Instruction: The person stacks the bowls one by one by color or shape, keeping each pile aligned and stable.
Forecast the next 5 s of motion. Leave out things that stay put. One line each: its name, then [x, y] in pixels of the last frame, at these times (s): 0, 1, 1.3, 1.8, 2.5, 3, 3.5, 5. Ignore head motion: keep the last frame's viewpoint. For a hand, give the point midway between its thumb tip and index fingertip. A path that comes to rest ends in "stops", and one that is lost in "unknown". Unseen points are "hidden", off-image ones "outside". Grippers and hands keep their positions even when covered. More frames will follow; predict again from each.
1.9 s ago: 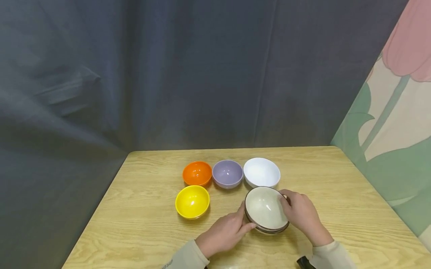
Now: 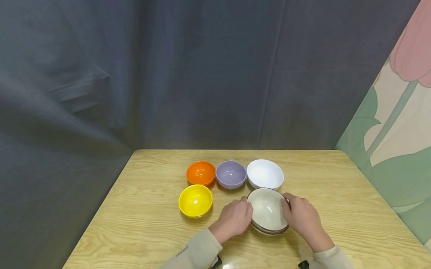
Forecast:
white bowl: [265, 175] [265, 175] [265, 175] [265, 174] [271, 177] [277, 179] [280, 179] [284, 178]
left hand: [253, 202] [254, 204] [250, 205] [251, 206] [256, 213] stops
right hand: [287, 199] [289, 175] [287, 174] [284, 176] [292, 176] [298, 179] [301, 179] [307, 177]

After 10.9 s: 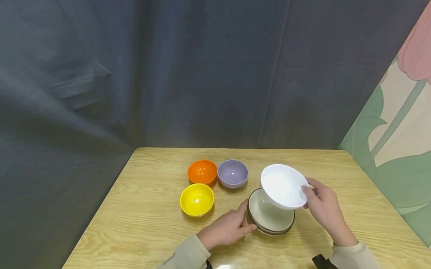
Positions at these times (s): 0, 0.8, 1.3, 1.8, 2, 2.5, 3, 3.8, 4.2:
white bowl: [285, 187] [281, 194] [278, 198] [274, 203] [273, 204] stops
left hand: [260, 211] [258, 212] [260, 210] [259, 207] [259, 202] [257, 199] stops
right hand: [309, 182] [304, 189] [301, 192] [297, 196] stops

